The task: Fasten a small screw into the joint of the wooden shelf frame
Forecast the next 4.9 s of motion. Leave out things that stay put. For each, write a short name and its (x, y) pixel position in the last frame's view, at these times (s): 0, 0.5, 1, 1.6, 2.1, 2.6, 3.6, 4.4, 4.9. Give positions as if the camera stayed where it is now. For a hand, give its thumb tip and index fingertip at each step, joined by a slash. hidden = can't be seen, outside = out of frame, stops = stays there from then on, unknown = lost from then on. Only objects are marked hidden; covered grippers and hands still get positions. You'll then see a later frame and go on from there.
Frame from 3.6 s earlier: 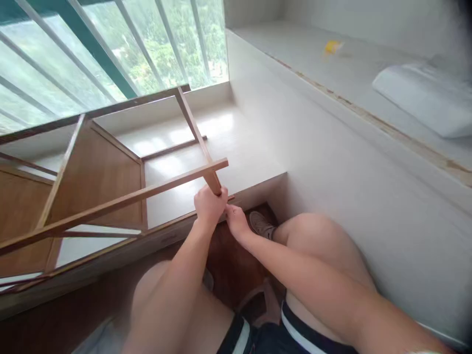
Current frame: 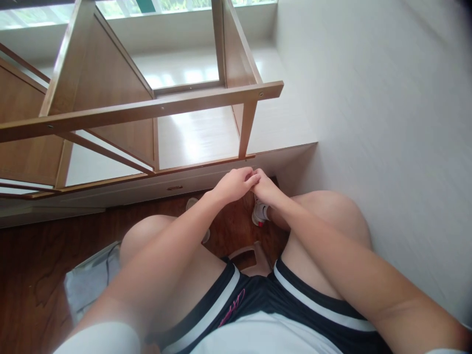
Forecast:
small metal hex key: hidden hidden (245, 177) (246, 174) (247, 168) (247, 168) (247, 166) stops
left hand: (259, 177)/(253, 184) (245, 170)/(241, 175) (243, 170)/(240, 176) (246, 164)/(247, 172) (249, 166)/(251, 169) (248, 164)/(249, 168) stops
right hand: (246, 184)/(251, 179) (237, 177)/(237, 179) (245, 180)/(250, 188) (246, 180)/(249, 188) (249, 173)/(247, 182) (246, 169)/(246, 180) (248, 168)/(248, 180) (248, 165)/(249, 177) (250, 164)/(251, 176)

